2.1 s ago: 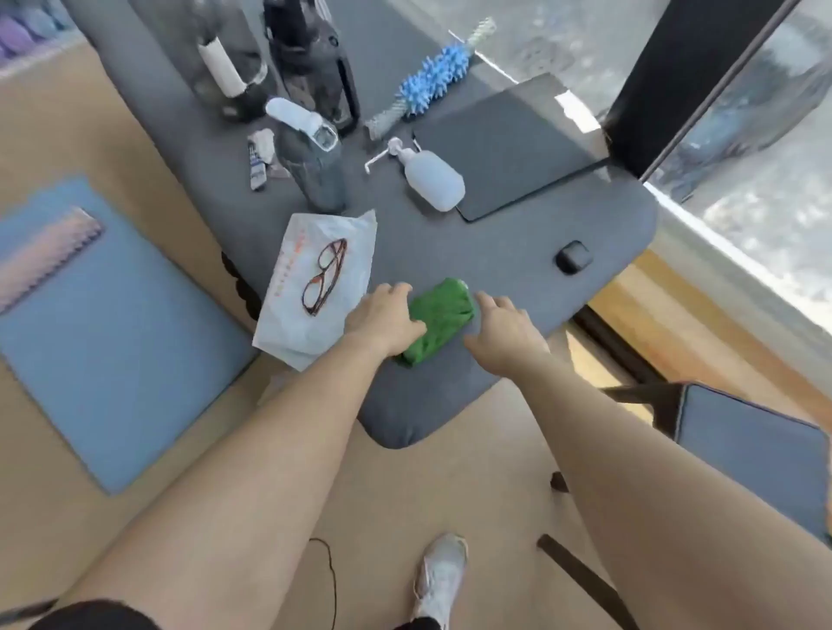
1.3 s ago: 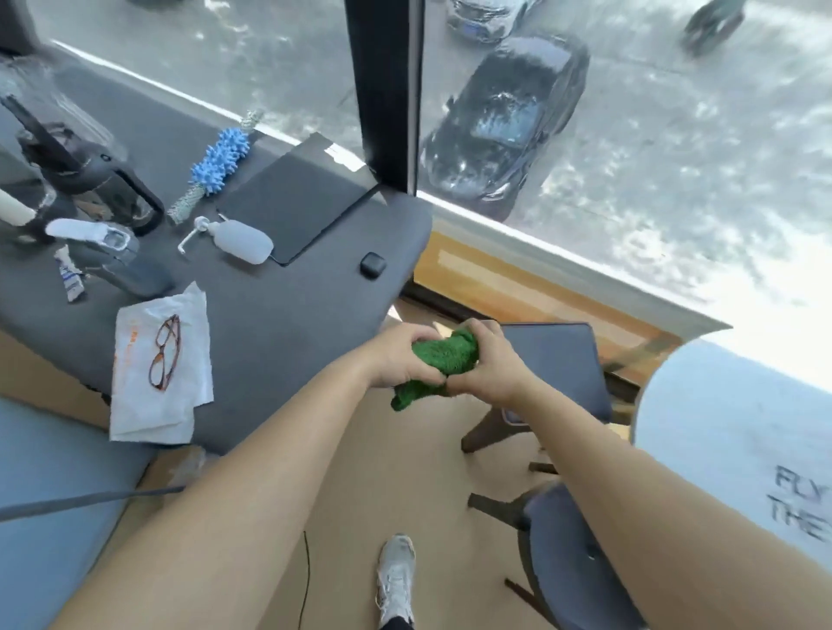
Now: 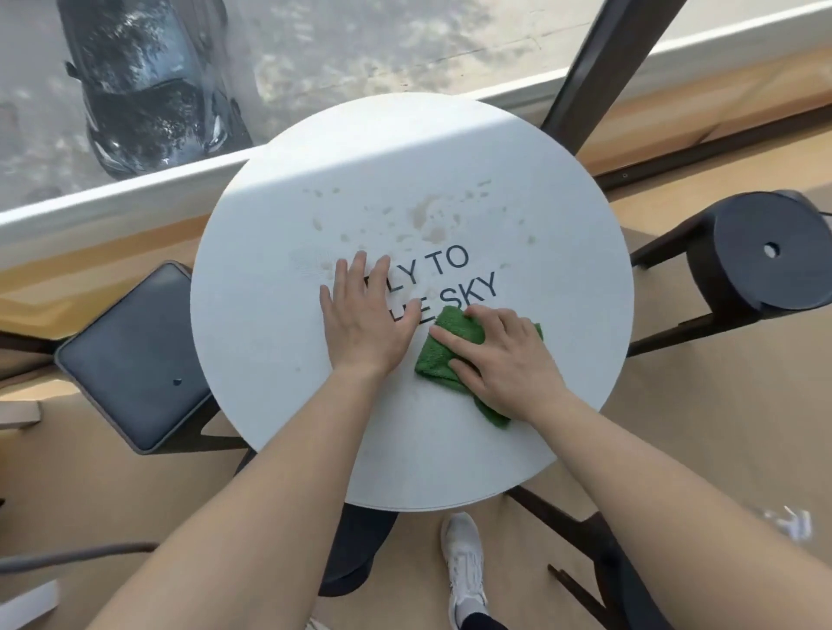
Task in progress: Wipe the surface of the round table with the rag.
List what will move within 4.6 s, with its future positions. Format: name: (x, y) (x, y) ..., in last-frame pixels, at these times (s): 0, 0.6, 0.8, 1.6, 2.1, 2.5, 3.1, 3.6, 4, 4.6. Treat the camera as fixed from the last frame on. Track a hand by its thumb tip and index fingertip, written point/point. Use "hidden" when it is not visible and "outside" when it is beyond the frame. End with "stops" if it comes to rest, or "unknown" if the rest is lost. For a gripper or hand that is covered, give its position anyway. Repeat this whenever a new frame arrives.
green rag: (471, 359) (484, 308) (506, 234) (379, 441) (329, 455) (279, 385) (238, 370) (269, 360) (350, 278) (308, 262)
left hand: (414, 299)/(381, 260) (430, 302)/(382, 264) (428, 304)/(380, 265) (234, 380)/(238, 337) (232, 388)/(219, 346) (229, 387)/(204, 370) (227, 386)/(205, 372) (241, 386)/(196, 359) (312, 314)/(257, 275) (323, 309)/(252, 269)
right hand: (455, 358)/(439, 326) (472, 319)/(463, 294) (497, 233)/(498, 210) (370, 443)/(357, 418) (316, 461)/(306, 435) (266, 393)/(261, 366) (235, 385)/(218, 365) (265, 368)/(257, 348) (346, 286)/(342, 265) (303, 270)/(295, 257)

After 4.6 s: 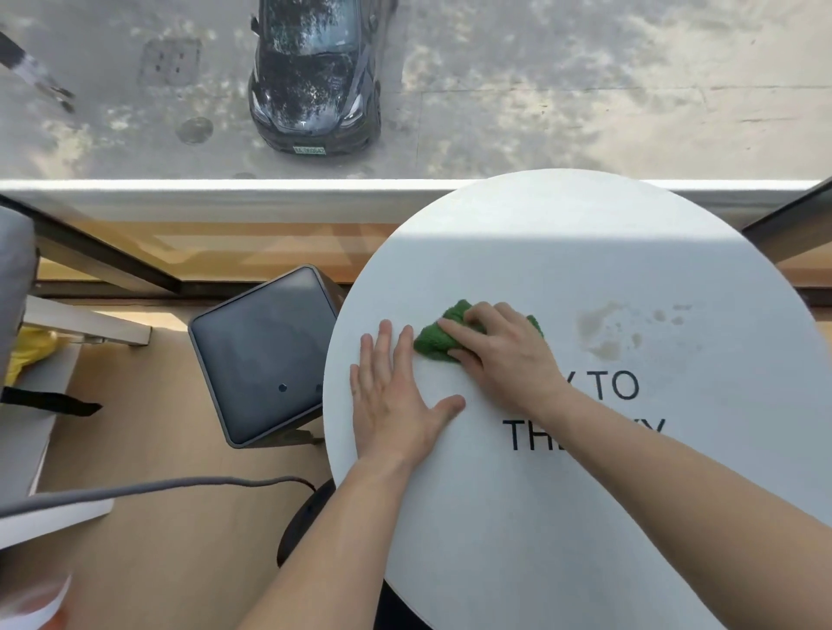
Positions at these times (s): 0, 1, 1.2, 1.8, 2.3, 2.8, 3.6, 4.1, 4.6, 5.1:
green rag: (462, 335) (352, 370) (362, 286) (472, 422) (569, 396) (614, 380) (598, 267) (609, 210) (576, 176) (414, 233)
left hand: (460, 392)/(401, 323) (326, 423)/(320, 411) (324, 425)/(310, 424) (410, 413)/(413, 366) (537, 403)/(462, 331) (526, 404)/(482, 317) (533, 400)/(480, 321) (534, 315)/(479, 244) (534, 309)/(481, 240) (456, 310)/(408, 256)
right hand: (454, 344)/(448, 323) (352, 377)/(345, 358) (353, 294)/(347, 278) (470, 437)/(460, 408) (563, 408)/(558, 382) (616, 394)/(612, 367) (590, 279)/(595, 266) (603, 220)/(611, 206) (570, 189)/(579, 174) (425, 244)/(415, 229)

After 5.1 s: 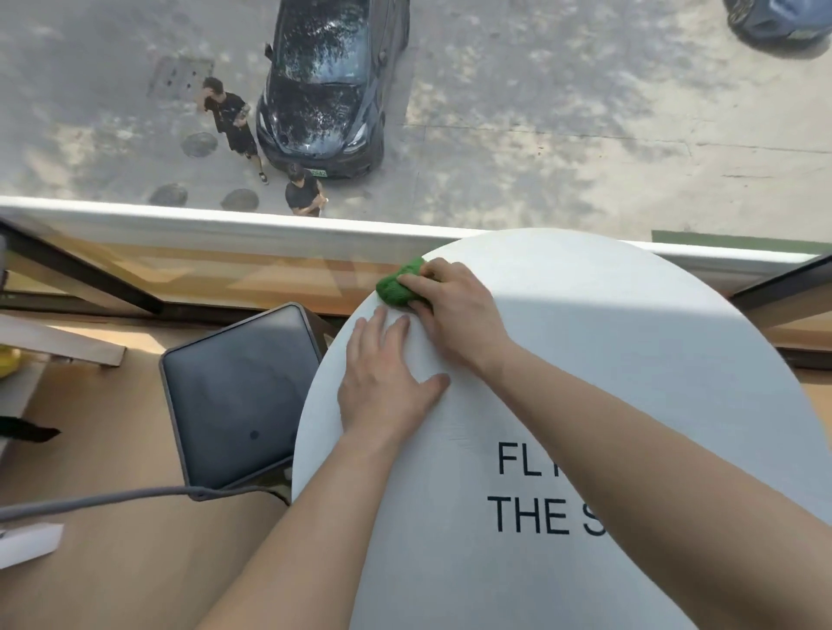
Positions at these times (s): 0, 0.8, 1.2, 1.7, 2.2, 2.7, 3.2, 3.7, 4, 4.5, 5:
green rag: (407, 284) (485, 324) (619, 310) (663, 372) (656, 475) (672, 591) outside (529, 485) (380, 607) (782, 457) (386, 524)
left hand: (446, 370)/(399, 309) (447, 386)/(470, 335) (578, 387)/(469, 325) (637, 427)/(603, 328) (626, 431)/(580, 361) (616, 547)/(584, 448) (567, 558)/(569, 500) (348, 515)/(355, 463) (351, 493)/(373, 438) (448, 458)/(429, 410) (356, 443)/(356, 410)
right hand: (418, 297)/(408, 280) (500, 348)/(491, 324) (636, 334)/(628, 308) (683, 402)/(670, 368) (682, 501)/(660, 463) (706, 624)/(684, 577) outside (521, 524)/(535, 486) (413, 626)/(385, 593) (775, 494)/(794, 459) (410, 567)/(381, 524)

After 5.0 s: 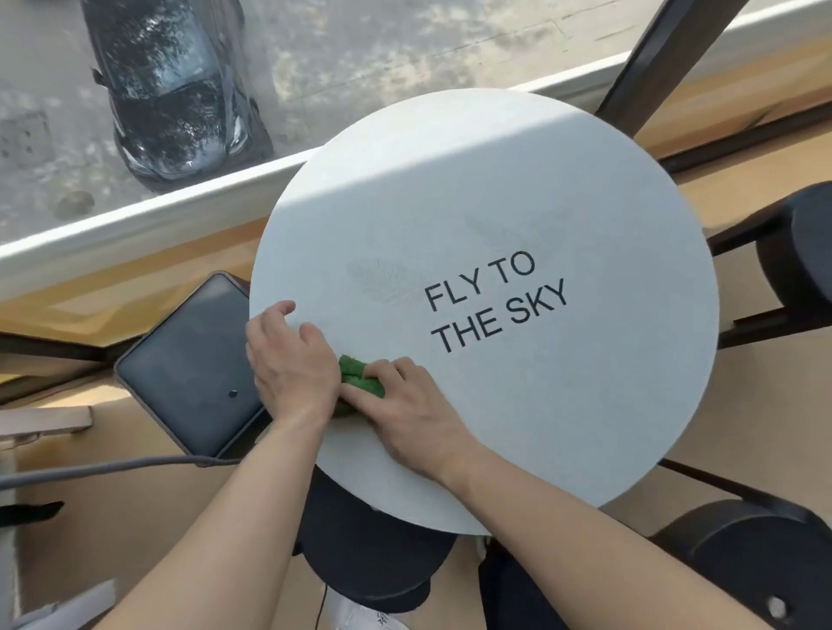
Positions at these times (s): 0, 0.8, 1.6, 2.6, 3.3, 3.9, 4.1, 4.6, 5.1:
green rag: (355, 383) (583, 441) (625, 474) (660, 427) (685, 350) (691, 290) (698, 292) (694, 277) (664, 213)
left hand: (296, 325)/(287, 304) (517, 386)/(509, 341) (572, 426)/(581, 374) (621, 386)/(589, 363) (670, 366)/(648, 294) (682, 273)/(647, 240) (682, 282)/(657, 218) (661, 276)/(630, 252) (631, 198)/(602, 152)
right hand: (388, 406)/(351, 385) (602, 468)/(595, 431) (667, 479)/(651, 463) (706, 414)/(688, 408) (719, 314)/(693, 318) (711, 250)/(687, 260) (715, 257)/(692, 267) (706, 242)/(683, 254) (672, 186)/(662, 209)

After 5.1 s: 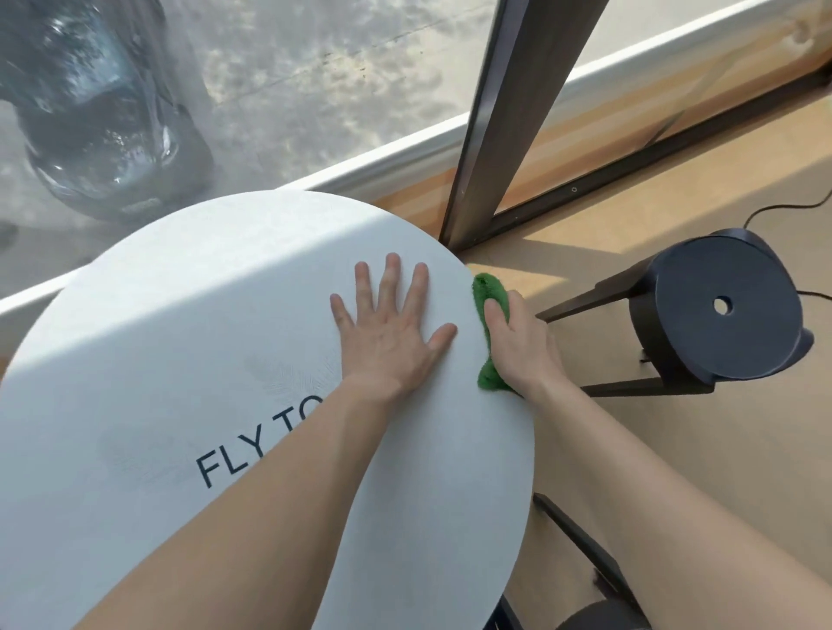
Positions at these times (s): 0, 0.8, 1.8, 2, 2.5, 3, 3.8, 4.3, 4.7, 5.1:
green rag: (491, 330) (479, 329) (420, 286) (426, 290) (347, 247) (249, 235) (128, 271) (77, 316) (58, 323) outside
left hand: (449, 319)/(416, 262) (453, 343)/(424, 281) (414, 345)/(380, 296) (385, 334)/(361, 294) (309, 319)/(265, 276) (308, 321)/(269, 276) (135, 380)/(93, 349) (129, 400)/(81, 364) (93, 425)/(81, 385) (7, 524)/outside
right hand: (494, 303)/(494, 321) (453, 289)/(461, 310) (396, 240)/(408, 263) (411, 261)/(428, 277) (322, 222)/(348, 228) (216, 223)/(254, 232) (74, 296)/(115, 292) (24, 349)/(67, 343) (16, 354)/(60, 353) outside

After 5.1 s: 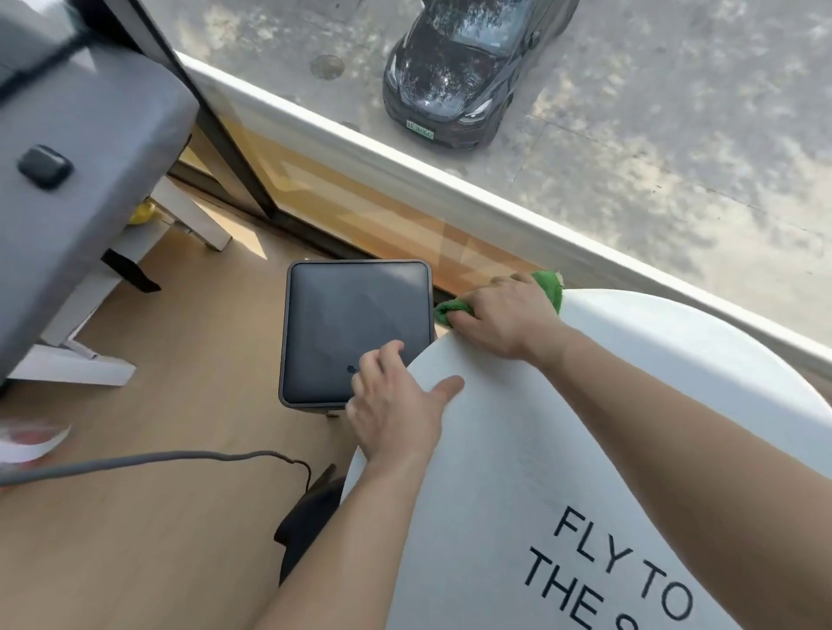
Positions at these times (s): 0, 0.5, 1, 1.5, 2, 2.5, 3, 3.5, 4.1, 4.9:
green rag: (502, 299) (466, 312) (472, 309) (499, 317) (454, 351) (428, 378) (416, 390) (402, 415) (374, 486) (364, 603)
left hand: (456, 377)/(394, 347) (455, 367)/(416, 370) (469, 370)/(414, 352) (484, 311)/(471, 312) (442, 339)/(423, 354) (411, 372)/(398, 388) (398, 387)/(388, 405) (386, 414)/(379, 424) (352, 497)/(354, 501) (351, 612)/(362, 619)
right hand: (451, 304)/(473, 327) (422, 321)/(448, 340) (434, 312)/(464, 333) (558, 312)/(557, 289) (546, 349)/(558, 315) (496, 377)/(539, 337) (482, 382)/(529, 338) (436, 443)/(472, 393) (438, 458)/(468, 397) (421, 499)/(448, 443)

